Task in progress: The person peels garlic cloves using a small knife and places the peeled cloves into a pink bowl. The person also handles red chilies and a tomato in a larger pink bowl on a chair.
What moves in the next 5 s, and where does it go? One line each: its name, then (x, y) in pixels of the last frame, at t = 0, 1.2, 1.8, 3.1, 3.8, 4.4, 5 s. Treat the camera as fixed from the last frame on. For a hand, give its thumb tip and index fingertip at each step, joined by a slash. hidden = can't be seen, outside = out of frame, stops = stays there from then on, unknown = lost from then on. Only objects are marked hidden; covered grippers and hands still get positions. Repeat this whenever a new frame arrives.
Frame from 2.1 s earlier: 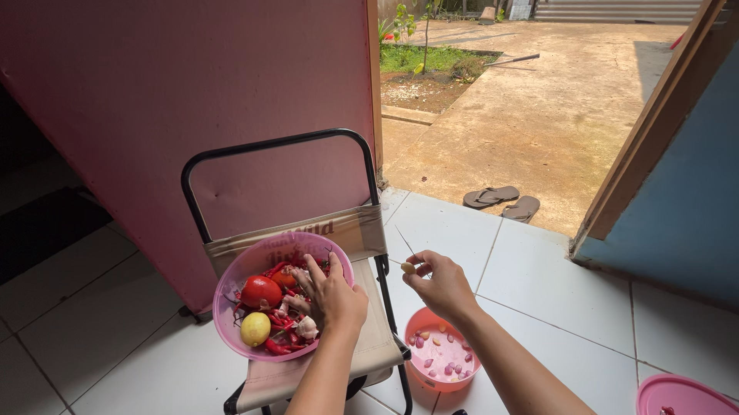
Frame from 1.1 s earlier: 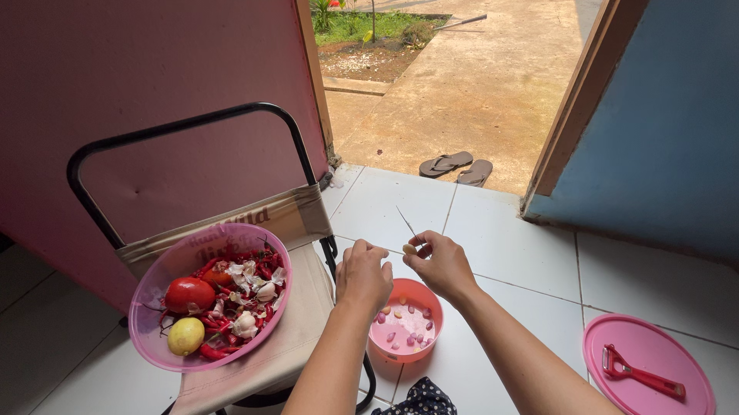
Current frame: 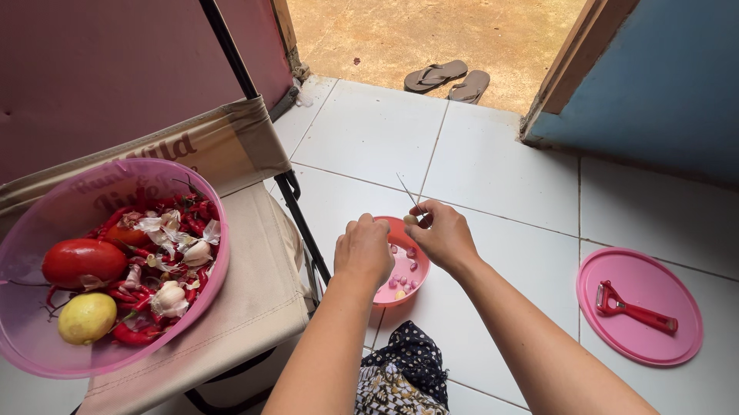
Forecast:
small knife: (417, 205) (409, 220) (405, 201) (302, 173) (225, 184) (205, 209) (217, 211)
left hand: (387, 250)/(382, 240) (381, 265)/(379, 231) (358, 228)/(358, 223) (236, 204)/(241, 189) (161, 222)/(165, 226) (157, 253)/(168, 248) (176, 251)/(149, 203)
right hand: (406, 226)/(414, 219) (404, 237)/(410, 228) (403, 218)/(403, 212) (303, 196)/(306, 184) (234, 213)/(233, 198) (221, 231)/(207, 221) (223, 231)/(216, 217)

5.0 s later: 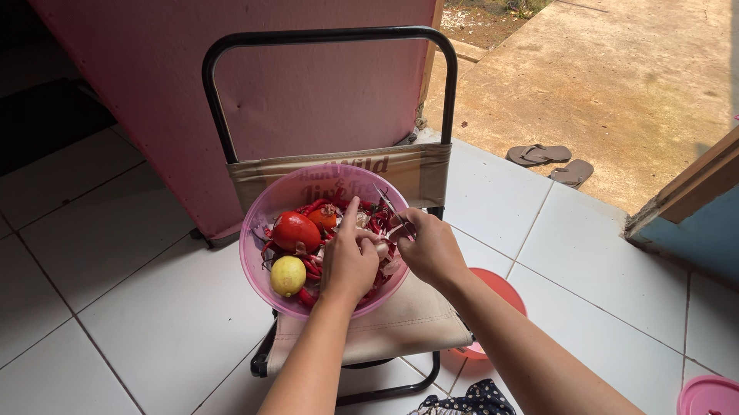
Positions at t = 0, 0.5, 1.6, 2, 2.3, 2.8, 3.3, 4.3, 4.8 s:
small knife: (401, 219) (389, 225) (362, 224) (362, 230) (361, 238) (356, 240) (367, 225) (349, 236) (359, 230)
garlic clove: (381, 250) (381, 249) (351, 230) (349, 234) (350, 246) (348, 248) (341, 240) (339, 233) (350, 231)
left hand: (364, 241)/(355, 198) (360, 243)/(366, 216) (346, 228)/(358, 232) (357, 235)/(356, 240) (354, 250)/(354, 249) (357, 247)/(354, 251) (332, 232)/(352, 240) (334, 228)/(349, 234) (354, 234)/(366, 229)
right hand: (402, 236)/(396, 224) (386, 233)/(390, 233) (361, 246)/(361, 223) (357, 250)/(361, 244) (363, 256)/(368, 242) (364, 254)/(376, 253) (367, 239)/(376, 235) (353, 240)/(351, 221) (361, 231)/(357, 225)

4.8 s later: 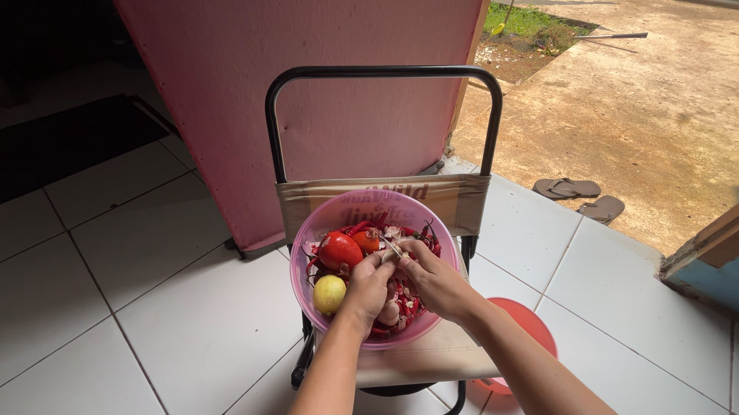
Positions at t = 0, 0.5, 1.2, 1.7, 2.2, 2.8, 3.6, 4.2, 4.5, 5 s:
small knife: (400, 255) (408, 255) (408, 239) (431, 268) (435, 265) (435, 260) (445, 239) (440, 264) (410, 271) (416, 268)
garlic clove: (389, 255) (394, 256) (403, 257) (407, 252) (410, 247) (410, 243) (396, 241) (383, 263) (388, 264) (389, 239)
left hand: (393, 258)/(405, 254) (399, 259)/(411, 257) (403, 261)/(417, 261) (400, 246)/(395, 249) (414, 250)/(408, 241) (405, 234)/(413, 244) (381, 231)/(399, 234) (368, 259)/(383, 247) (380, 266)/(386, 254) (388, 239)/(393, 234)
right hand: (403, 256)/(396, 250) (403, 251)/(410, 254) (409, 236)/(416, 250) (428, 233)/(425, 260) (435, 229)/(426, 253) (430, 219)/(426, 254) (445, 226)/(446, 258) (436, 245)/(426, 269) (413, 270)/(403, 258) (415, 253)/(397, 241)

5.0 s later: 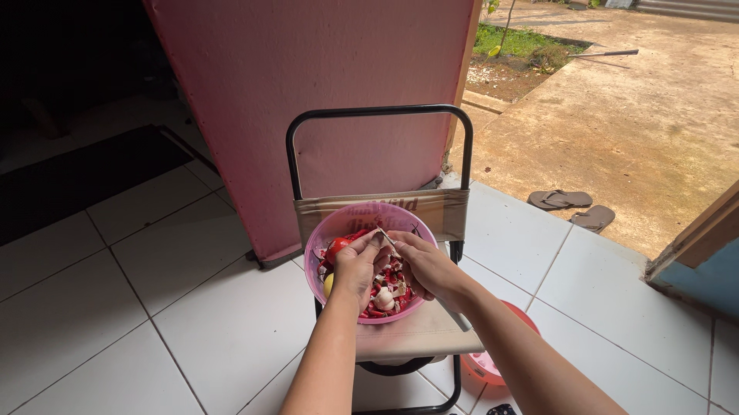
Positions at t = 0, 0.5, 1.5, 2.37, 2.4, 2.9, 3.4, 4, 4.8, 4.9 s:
small knife: (401, 256) (390, 230) (403, 227) (385, 230) (386, 230) (388, 228) (394, 240) (387, 259) (380, 261) (382, 263)
garlic clove: (381, 236) (381, 226) (380, 213) (375, 221) (375, 221) (380, 224) (377, 229) (375, 249) (372, 259) (374, 261)
left hand: (380, 235)/(385, 232) (380, 223)/(385, 221) (369, 212)/(378, 208) (372, 225)/(374, 216) (372, 225)/(374, 216) (375, 226)/(378, 220) (365, 231)/(374, 224) (367, 252)/(371, 245) (366, 258)/(372, 252) (368, 262)/(373, 254)
right hand: (398, 243)/(386, 236) (395, 228)/(383, 227) (402, 216)/(389, 210) (390, 228)/(379, 222) (390, 229)/(380, 222) (394, 230)/(387, 220) (398, 232)/(383, 227) (391, 256)/(379, 248) (387, 265)/(379, 257) (383, 263)/(376, 255)

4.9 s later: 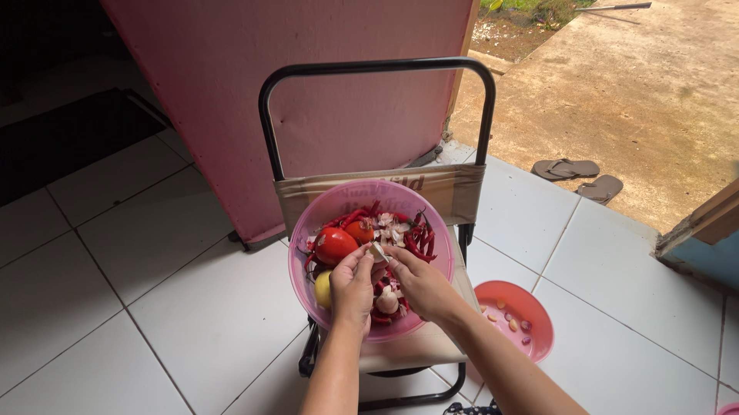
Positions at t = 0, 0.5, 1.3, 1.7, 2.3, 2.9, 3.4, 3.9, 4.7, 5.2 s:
small knife: (386, 257) (394, 261) (414, 261) (413, 264) (413, 260) (422, 265) (420, 268) (419, 266) (420, 265) (426, 266)
garlic clove: (376, 251) (383, 260) (390, 251) (394, 255) (394, 254) (389, 252) (392, 256) (396, 256) (395, 255) (383, 250)
left hand: (370, 254)/(375, 243) (378, 258)/(387, 253) (383, 251)/(391, 237) (388, 247)/(391, 258) (391, 257)/(393, 256) (389, 256)/(382, 242) (391, 256)/(390, 247) (391, 256)/(391, 248) (393, 258)/(393, 247) (374, 249)/(385, 247)
right hand: (388, 257)/(378, 247) (400, 265)/(392, 258) (412, 252)/(396, 252) (417, 261)/(401, 253) (419, 259)/(405, 250) (428, 259)/(409, 250) (422, 262)/(407, 249) (422, 263)/(404, 254) (423, 261)/(409, 253) (430, 261)/(428, 237)

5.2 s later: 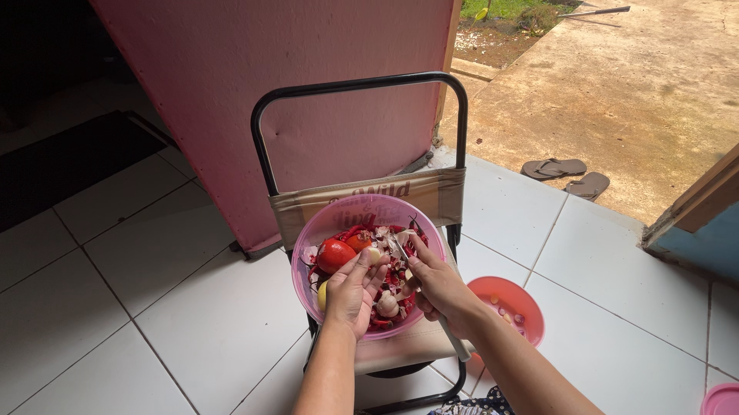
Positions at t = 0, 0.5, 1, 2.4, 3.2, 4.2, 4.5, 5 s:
small knife: (412, 266) (401, 258) (393, 263) (410, 268) (410, 269) (392, 263) (394, 262) (408, 267)
left hand: (364, 253)/(374, 251) (379, 259)/(388, 255) (383, 261)/(392, 260) (378, 258)/(387, 252) (375, 259)/(381, 247) (375, 256)/(382, 249) (376, 257)/(377, 248) (365, 262)/(373, 249)
right hand: (415, 260)/(414, 238) (409, 265)/(402, 246) (401, 265)/(391, 256) (411, 258)/(399, 269) (408, 253)/(401, 271) (390, 259)/(381, 243) (398, 265)/(389, 255) (411, 259)/(394, 251)

